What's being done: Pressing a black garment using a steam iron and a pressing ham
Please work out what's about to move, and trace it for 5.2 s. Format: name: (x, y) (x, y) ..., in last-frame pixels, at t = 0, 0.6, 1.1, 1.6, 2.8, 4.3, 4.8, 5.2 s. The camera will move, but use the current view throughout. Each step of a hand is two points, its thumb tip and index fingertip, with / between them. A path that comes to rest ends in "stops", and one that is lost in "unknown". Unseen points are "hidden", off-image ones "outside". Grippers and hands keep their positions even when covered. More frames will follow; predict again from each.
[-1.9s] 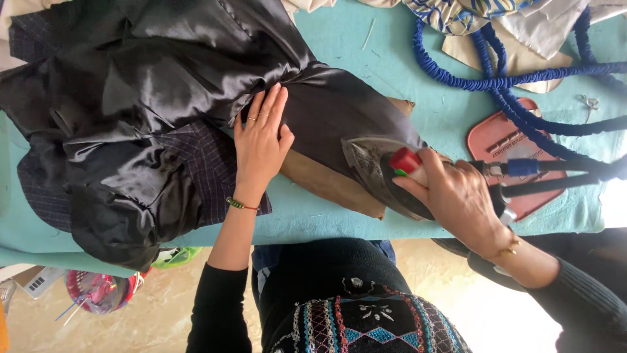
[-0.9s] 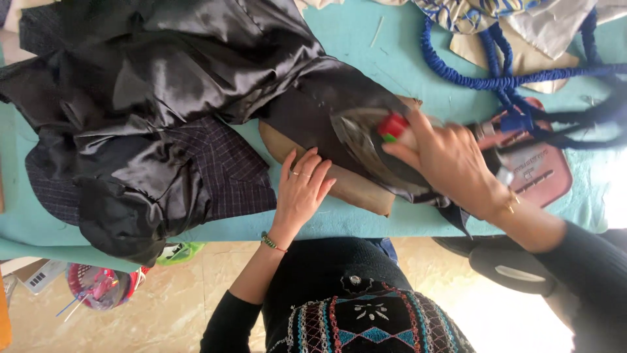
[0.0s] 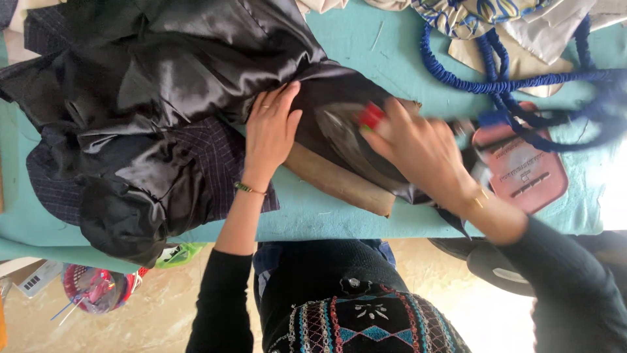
steam iron with red handle: (387, 149) (365, 125) (418, 159) (381, 135) (364, 124) (433, 183) (370, 109) (434, 171)
left hand: (298, 108)/(299, 88) (277, 115)/(282, 83) (278, 113)/(281, 87) (293, 123)/(277, 91) (277, 108)/(286, 82) (288, 99)/(274, 86) (267, 107)/(273, 83) (289, 96)/(275, 83)
right hand: (368, 134)/(394, 116) (339, 113)/(366, 93) (397, 153)/(426, 132) (356, 128)/(384, 103) (336, 112)/(361, 86) (422, 182)/(446, 171) (331, 85)/(363, 69) (413, 172)/(428, 144)

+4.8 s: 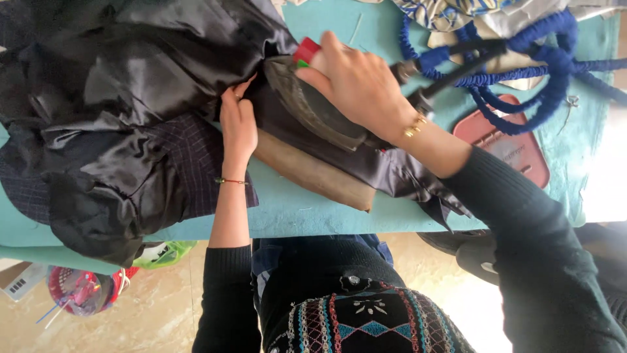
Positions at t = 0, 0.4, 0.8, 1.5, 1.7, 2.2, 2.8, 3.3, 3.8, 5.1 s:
steam iron with red handle: (331, 100) (399, 162) (466, 206) (523, 179) (523, 179) (513, 182) stops
black satin-lined jacket: (157, 100) (157, 98) (161, 96) (167, 109) (167, 109) (172, 104) (135, 104) (131, 104) (186, 98) (193, 93)
left hand: (241, 102)/(247, 77) (262, 90)/(248, 77) (292, 102)/(257, 75) (378, 165)/(369, 127) (370, 161)/(353, 126) (119, 179)/(37, 188) (106, 216)/(112, 223) (247, 125)/(249, 123) (312, 85)/(309, 65) (281, 142)/(230, 104)
right hand: (300, 77)/(333, 61) (389, 166)/(403, 138) (462, 206)/(465, 186) (541, 164)/(544, 159) (530, 152)/(543, 133) (401, 106)/(398, 93) (352, 39)/(353, 41) (279, 199)/(277, 185) (347, 193)/(349, 191) (493, 223)/(492, 227)

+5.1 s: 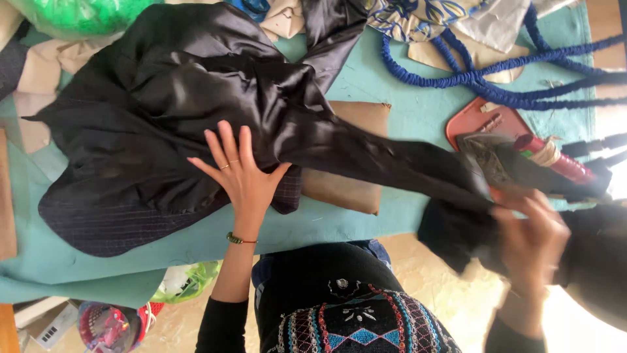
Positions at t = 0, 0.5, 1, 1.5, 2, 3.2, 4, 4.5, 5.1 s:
steam iron with red handle: (524, 169) (524, 169) (524, 169) (524, 169) (524, 169) (524, 169) (524, 169) (523, 168) (499, 193)
black satin-lined jacket: (211, 123) (217, 119) (146, 45) (158, 128) (164, 135) stops
left hand: (291, 155)/(243, 127) (163, 151)/(167, 135) unknown
right hand: (501, 204)/(502, 208) (555, 226)/(554, 207) (499, 89)/(491, 69) (455, 202)/(450, 194) (352, 148)/(355, 136) (366, 178)/(345, 154) (366, 194)/(357, 161) (533, 163)/(549, 140) (511, 188)/(511, 152)

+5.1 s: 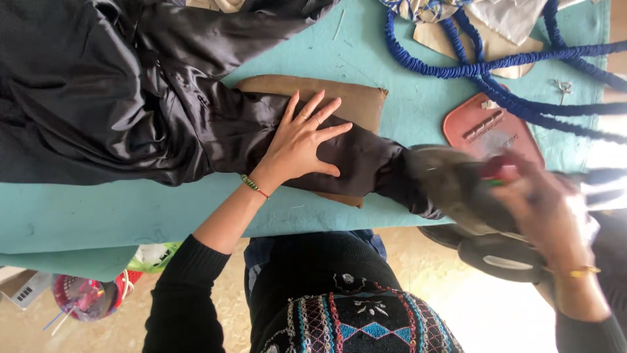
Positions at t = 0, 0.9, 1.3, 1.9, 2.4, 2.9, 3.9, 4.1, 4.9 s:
steam iron with red handle: (485, 194) (334, 164) (302, 141) (390, 196) (328, 155) (433, 214) (279, 135) (296, 147) (320, 157)
left hand: (338, 175)/(351, 127) (249, 161)/(245, 78) (244, 162)/(205, 99) (268, 164)/(260, 115) (260, 166)/(240, 102) (259, 167)/(237, 99) (233, 162)/(204, 89) (229, 164)/(196, 86) (230, 165)/(194, 89)
right hand: (498, 190)/(504, 152) (315, 167)/(341, 149) (283, 132)/(311, 107) (384, 201)/(407, 182) (310, 158)/(339, 140) (428, 205)/(451, 197) (251, 139)/(277, 120) (276, 147)/(300, 128) (306, 156)/(329, 137)

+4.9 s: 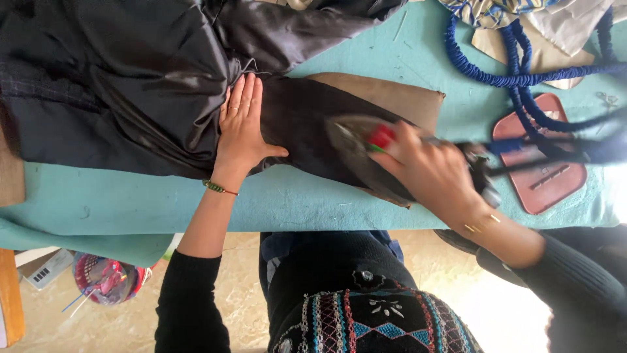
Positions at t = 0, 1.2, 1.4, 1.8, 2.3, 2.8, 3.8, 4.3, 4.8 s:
steam iron with red handle: (397, 160) (479, 192) (533, 209) (571, 180) (579, 185) (579, 185) (579, 185) (570, 182) (531, 187)
left hand: (283, 161)/(258, 85) (288, 155)/(258, 81) (288, 152)/(261, 81) (310, 135)/(300, 91) (317, 99)/(312, 95) (251, 134)/(226, 92) (373, 172)/(365, 117) (415, 208)/(431, 173) (377, 157)/(382, 133)
right hand: (375, 157)/(402, 140) (466, 182)/(490, 162) (550, 186)/(555, 173) (597, 162)/(601, 161) (466, 162)/(471, 159) (465, 135)/(468, 144) (449, 170)/(468, 137) (575, 169)/(585, 150) (532, 177)/(535, 154)

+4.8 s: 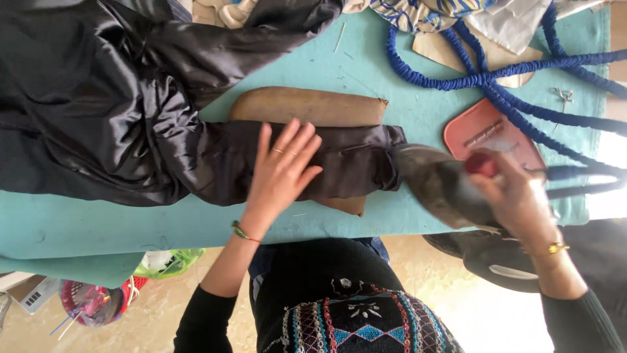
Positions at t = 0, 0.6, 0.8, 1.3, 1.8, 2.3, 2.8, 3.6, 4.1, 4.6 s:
steam iron with red handle: (470, 188) (354, 162) (386, 171) (342, 163) (451, 212) (331, 165) (385, 175) (371, 169) (319, 161) (330, 159)
left hand: (320, 165)/(321, 142) (263, 165)/(253, 125) (250, 157)/(244, 125) (239, 156)/(228, 122) (241, 159)/(225, 123) (232, 162)/(216, 130) (229, 161)/(213, 128) (227, 158)/(210, 127) stops
right hand: (471, 178)/(475, 155) (333, 166)/(345, 144) (369, 172)/(382, 149) (318, 168)/(335, 146) (433, 196)/(460, 184) (303, 163)/(325, 144) (362, 169)/(383, 144) (343, 162)/(363, 144) (286, 164)/(305, 138) (299, 160)/(322, 138)

